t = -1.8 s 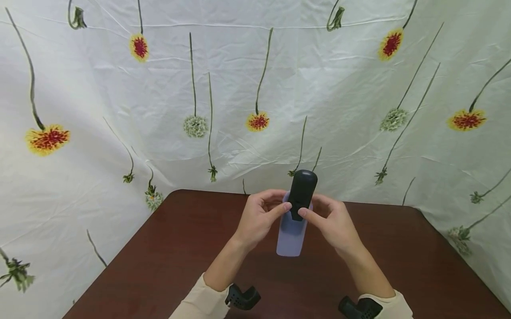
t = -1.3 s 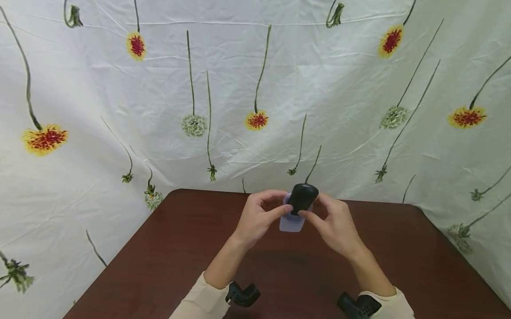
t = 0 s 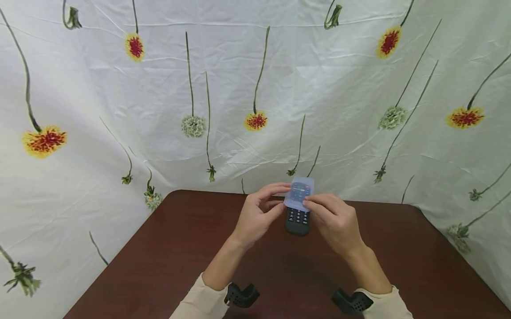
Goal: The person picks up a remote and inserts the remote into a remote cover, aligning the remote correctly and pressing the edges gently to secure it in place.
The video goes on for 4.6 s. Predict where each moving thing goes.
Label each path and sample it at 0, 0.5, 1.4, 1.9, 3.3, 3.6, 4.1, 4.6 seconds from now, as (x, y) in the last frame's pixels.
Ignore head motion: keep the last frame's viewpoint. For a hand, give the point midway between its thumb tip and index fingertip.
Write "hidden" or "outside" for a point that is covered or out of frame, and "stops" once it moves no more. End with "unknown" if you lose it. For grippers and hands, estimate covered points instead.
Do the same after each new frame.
black remote control: (299, 210) (295, 211) (293, 208) (294, 203) (292, 195) (294, 192) (294, 192) (290, 191)
translucent silicone remote cover: (299, 194) (298, 195) (296, 186) (297, 181) (293, 173) (296, 172) (297, 175) (290, 173)
right hand: (295, 204) (292, 206) (295, 202) (296, 197) (278, 213) (279, 210) (278, 210) (290, 196)

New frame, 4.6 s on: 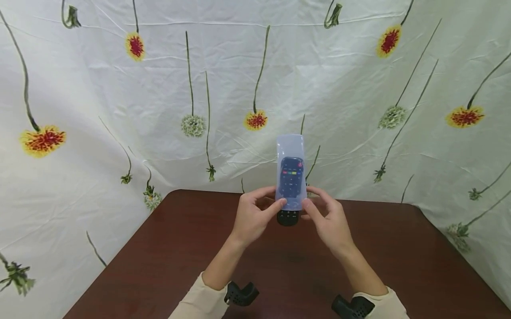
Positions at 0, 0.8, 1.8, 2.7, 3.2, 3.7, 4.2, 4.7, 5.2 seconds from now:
black remote control: (290, 191) (297, 194) (299, 187) (296, 186) (297, 185) (282, 193) (285, 190) (290, 186) (301, 179)
translucent silicone remote cover: (291, 173) (295, 175) (300, 171) (298, 171) (299, 170) (284, 178) (288, 177) (292, 177) (304, 169)
left hand: (276, 194) (284, 204) (286, 213) (282, 213) (277, 208) (264, 186) (269, 189) (274, 192) (275, 195)
right hand: (291, 195) (298, 197) (299, 197) (291, 200) (285, 205) (275, 213) (275, 210) (279, 205) (287, 200)

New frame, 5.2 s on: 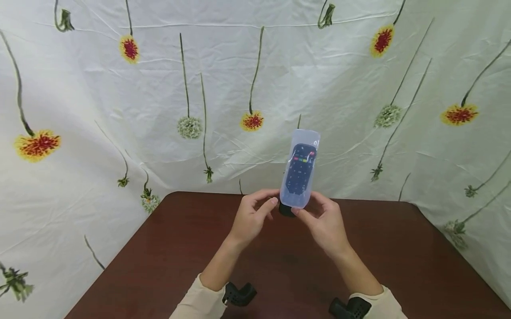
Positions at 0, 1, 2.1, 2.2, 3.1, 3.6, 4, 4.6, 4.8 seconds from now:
black remote control: (297, 179) (299, 178) (299, 181) (298, 180) (293, 180) (283, 185) stops
translucent silicone remote cover: (299, 169) (300, 169) (301, 173) (301, 172) (296, 172) (285, 178) stops
left hand: (271, 196) (278, 205) (276, 209) (276, 208) (270, 201) (261, 183) (264, 190) stops
right hand: (284, 200) (298, 190) (294, 200) (293, 200) (281, 205) (273, 210) stops

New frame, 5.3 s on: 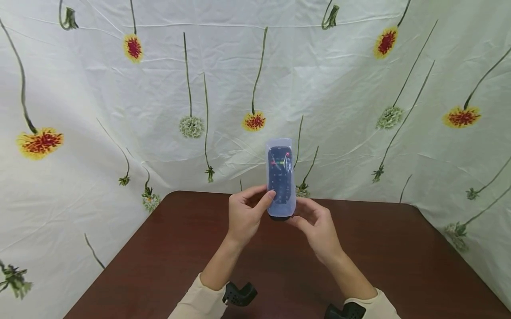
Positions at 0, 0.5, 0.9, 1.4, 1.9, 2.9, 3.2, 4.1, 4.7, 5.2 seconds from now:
black remote control: (280, 182) (290, 187) (300, 181) (301, 182) (300, 182) (296, 179) (296, 178) (303, 188) (297, 198) (296, 200)
translucent silicone remote cover: (281, 177) (291, 182) (301, 177) (301, 177) (301, 178) (298, 177) (297, 176) (304, 185) (298, 196) (297, 198)
left hand: (264, 190) (272, 194) (281, 203) (283, 207) (282, 206) (281, 207) (280, 206) (284, 215) (280, 211) (274, 209)
right hand: (278, 207) (286, 201) (296, 197) (297, 198) (296, 199) (293, 198) (295, 196) (297, 198) (291, 202) (289, 204)

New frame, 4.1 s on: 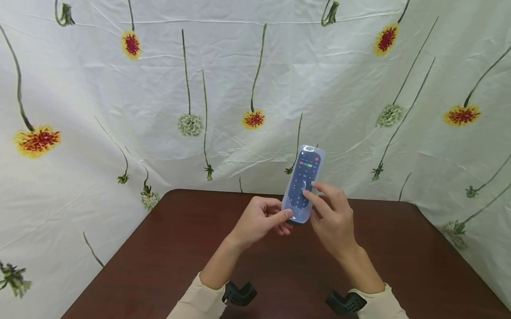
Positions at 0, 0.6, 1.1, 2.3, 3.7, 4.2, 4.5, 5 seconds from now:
black remote control: (303, 186) (296, 196) (295, 199) (292, 209) (292, 214) (292, 216) (288, 215) (291, 218)
translucent silicone remote cover: (303, 183) (297, 195) (296, 196) (290, 218) (291, 219) (289, 220) (286, 220) (289, 223)
left hand: (283, 214) (279, 209) (273, 207) (276, 201) (273, 201) (273, 203) (271, 200) (274, 198)
right hand: (296, 196) (290, 200) (288, 202) (285, 199) (294, 190) (294, 195) stops

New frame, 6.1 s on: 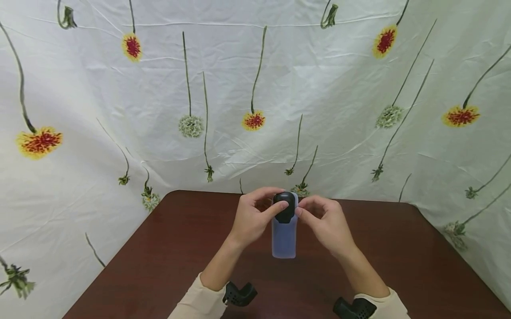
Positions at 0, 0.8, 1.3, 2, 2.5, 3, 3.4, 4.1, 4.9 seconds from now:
black remote control: (284, 222) (287, 224) (294, 217) (293, 215) stops
translucent silicone remote cover: (284, 226) (287, 226) (294, 220) (293, 218) (290, 217) stops
right hand: (286, 209) (283, 202) (286, 200) (287, 196) (288, 197) (287, 197) (283, 199) (284, 199) (291, 208)

